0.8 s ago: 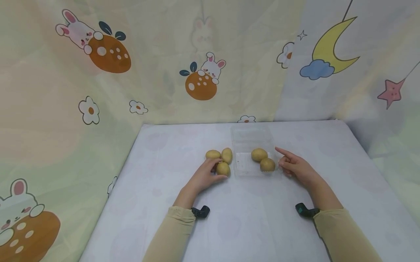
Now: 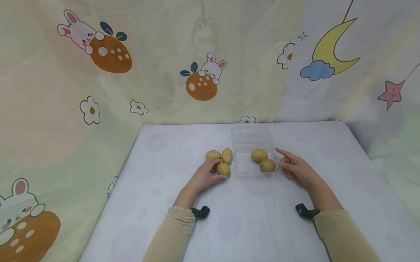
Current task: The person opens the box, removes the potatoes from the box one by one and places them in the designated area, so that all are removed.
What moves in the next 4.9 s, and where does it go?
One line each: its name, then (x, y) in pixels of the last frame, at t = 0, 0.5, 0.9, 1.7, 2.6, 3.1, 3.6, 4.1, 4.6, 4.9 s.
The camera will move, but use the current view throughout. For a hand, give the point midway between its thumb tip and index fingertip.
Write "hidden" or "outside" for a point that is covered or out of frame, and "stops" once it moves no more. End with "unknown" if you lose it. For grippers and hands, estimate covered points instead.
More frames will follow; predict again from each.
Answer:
light yellow potato: (259, 156) (259, 156) (259, 156) (259, 156) (260, 155) (260, 155) (260, 154) (256, 149) (252, 147) (245, 147)
left hand: (226, 170) (225, 168) (237, 156) (262, 154) (262, 156) (262, 155) (262, 154) (259, 150) (255, 148) (249, 148)

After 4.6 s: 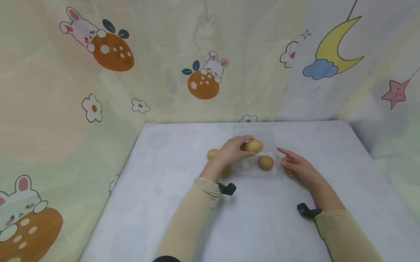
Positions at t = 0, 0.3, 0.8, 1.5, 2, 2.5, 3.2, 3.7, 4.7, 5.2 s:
light yellow potato: (254, 146) (247, 146) (235, 147) (218, 151) (208, 161) (210, 167) stops
left hand: (257, 147) (251, 147) (239, 149) (221, 152) (211, 163) (212, 167) stops

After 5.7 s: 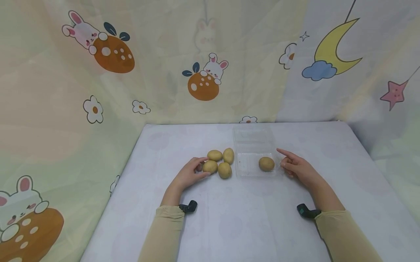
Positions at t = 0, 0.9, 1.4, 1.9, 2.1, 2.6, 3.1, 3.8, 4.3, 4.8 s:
left hand: (210, 167) (211, 159) (234, 149) (259, 152) (266, 156) (270, 161) stops

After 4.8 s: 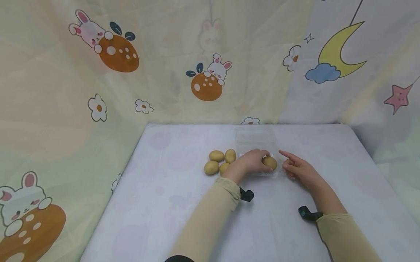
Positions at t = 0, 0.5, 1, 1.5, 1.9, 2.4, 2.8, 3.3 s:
brownish yellow potato: (270, 164) (264, 156) (249, 150) (217, 146) (202, 153) (200, 159) stops
left hand: (274, 164) (268, 158) (253, 152) (221, 146) (205, 154) (203, 159) stops

